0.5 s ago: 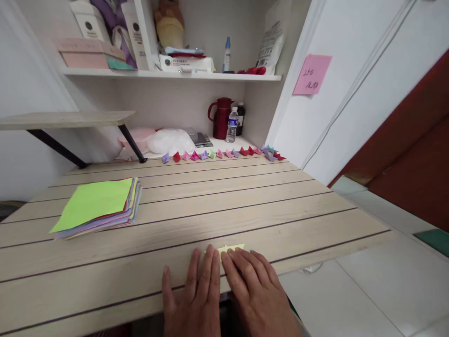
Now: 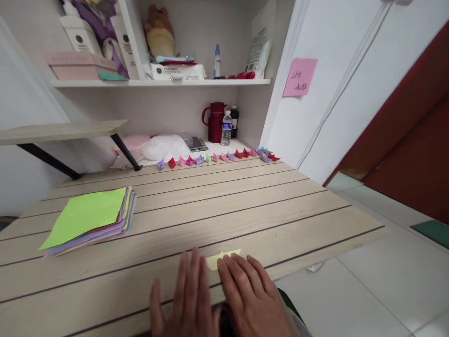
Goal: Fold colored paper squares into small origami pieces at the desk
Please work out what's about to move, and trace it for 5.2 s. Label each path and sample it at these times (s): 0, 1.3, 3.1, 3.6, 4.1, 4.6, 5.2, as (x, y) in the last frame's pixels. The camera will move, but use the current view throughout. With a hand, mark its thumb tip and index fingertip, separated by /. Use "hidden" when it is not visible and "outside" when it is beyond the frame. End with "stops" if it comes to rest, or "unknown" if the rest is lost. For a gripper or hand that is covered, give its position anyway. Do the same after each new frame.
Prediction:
pale yellow folded origami paper: (222, 258) (226, 257) (221, 280) (203, 191) (210, 192) (202, 182) (203, 182)
left hand: (193, 295)/(199, 259) (201, 297)/(225, 266) (208, 272)/(202, 300) (203, 192)/(189, 174) (199, 196)/(207, 185) (196, 184)/(198, 187) (191, 180)/(200, 184)
right hand: (224, 292)/(217, 263) (246, 296)/(239, 253) (218, 264)/(233, 281) (206, 187)/(210, 189) (211, 189)/(214, 192) (216, 165)/(207, 174) (205, 183)/(208, 183)

